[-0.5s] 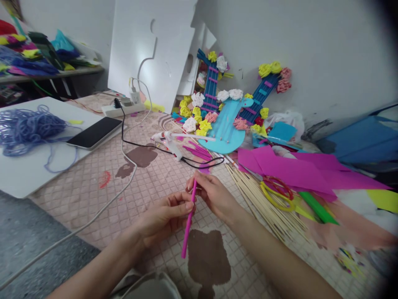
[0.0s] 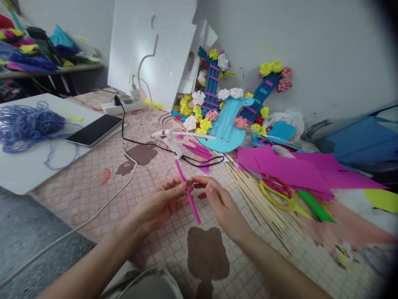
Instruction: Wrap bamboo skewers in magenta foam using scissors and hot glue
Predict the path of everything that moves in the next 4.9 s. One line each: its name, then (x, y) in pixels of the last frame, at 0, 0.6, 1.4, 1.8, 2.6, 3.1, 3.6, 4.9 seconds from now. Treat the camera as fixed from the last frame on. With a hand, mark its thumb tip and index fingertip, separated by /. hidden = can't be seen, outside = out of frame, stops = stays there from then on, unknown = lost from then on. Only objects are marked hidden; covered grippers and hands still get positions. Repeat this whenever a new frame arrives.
magenta foam-wrapped stick: (188, 192) (187, 187) (186, 183) (186, 183) (178, 177) (178, 177) (179, 177) (173, 177)
left hand: (188, 185)/(186, 182) (186, 182)/(186, 179) (184, 177)/(184, 177) (185, 177)/(185, 176) (176, 172)/(176, 171) (175, 170)/(175, 168) (176, 175)/(176, 171) (184, 182)/(182, 178)
right hand: (206, 183)/(193, 178) (203, 203)/(197, 180) (208, 197)/(195, 185) (212, 208)/(194, 189) (207, 212)/(196, 184) (207, 205)/(195, 188) (198, 202)/(194, 193) (199, 210)/(196, 191)

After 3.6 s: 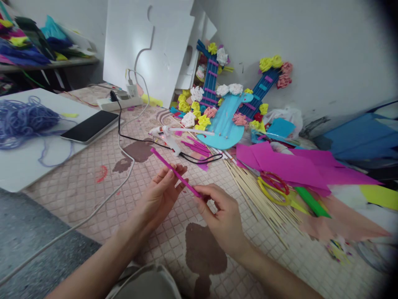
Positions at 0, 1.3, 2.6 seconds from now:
magenta foam-wrapped stick: (177, 174) (170, 174) (202, 205)
left hand: (174, 171)/(174, 168) (182, 179)/(180, 175) (207, 220)/(208, 214)
right hand: (196, 198)/(192, 190) (197, 206)/(193, 187) (204, 187)/(210, 162)

